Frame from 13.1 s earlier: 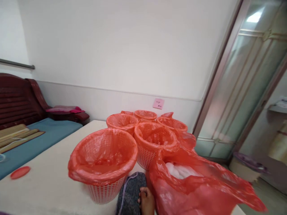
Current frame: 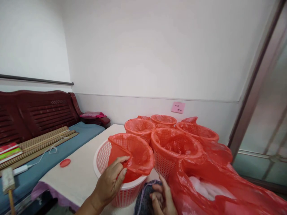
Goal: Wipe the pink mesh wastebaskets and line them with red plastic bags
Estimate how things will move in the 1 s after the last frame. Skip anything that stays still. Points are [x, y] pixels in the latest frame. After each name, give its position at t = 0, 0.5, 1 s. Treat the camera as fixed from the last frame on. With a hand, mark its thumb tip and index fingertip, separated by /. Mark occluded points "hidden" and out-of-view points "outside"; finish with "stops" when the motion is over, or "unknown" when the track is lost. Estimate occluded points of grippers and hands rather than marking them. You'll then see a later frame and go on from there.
left hand: [124, 171]/[128, 168] [118, 167]/[122, 162] [118, 162]/[121, 166]
right hand: [156, 191]/[160, 178] [153, 167]/[149, 168] [147, 165]/[140, 164]

